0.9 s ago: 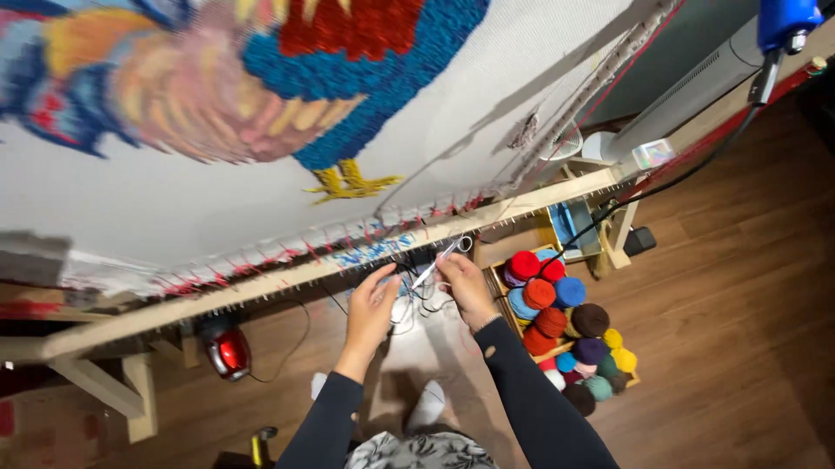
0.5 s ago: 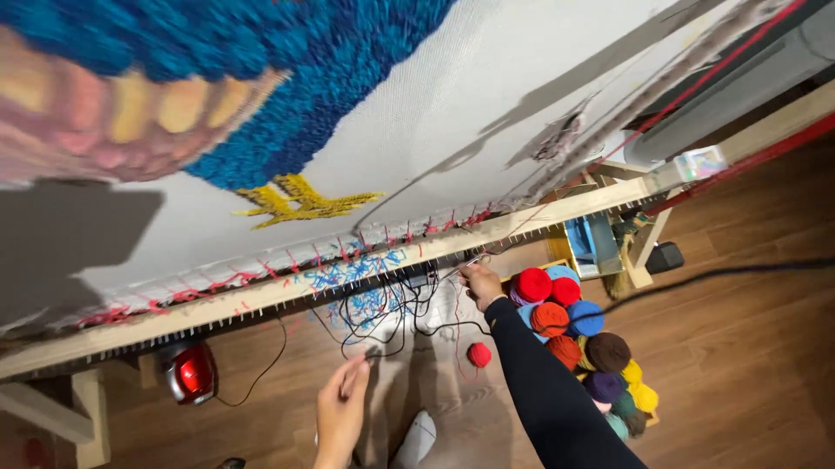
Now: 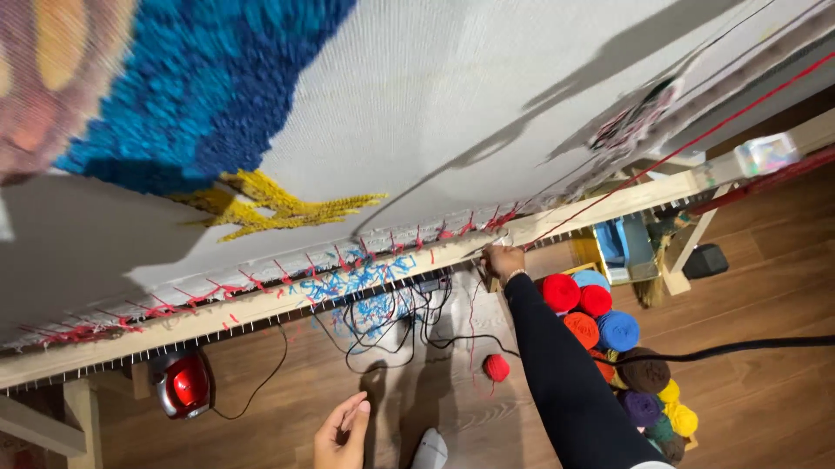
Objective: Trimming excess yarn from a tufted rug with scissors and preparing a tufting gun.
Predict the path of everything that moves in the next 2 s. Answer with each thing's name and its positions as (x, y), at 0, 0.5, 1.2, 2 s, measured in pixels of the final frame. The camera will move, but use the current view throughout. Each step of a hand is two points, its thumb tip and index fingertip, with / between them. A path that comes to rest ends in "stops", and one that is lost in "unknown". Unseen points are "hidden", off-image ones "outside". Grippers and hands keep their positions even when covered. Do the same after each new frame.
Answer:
left hand: (366, 406)/(365, 395) (421, 362)/(394, 316) unknown
right hand: (489, 245)/(488, 251) (502, 319)/(488, 302) outside outside

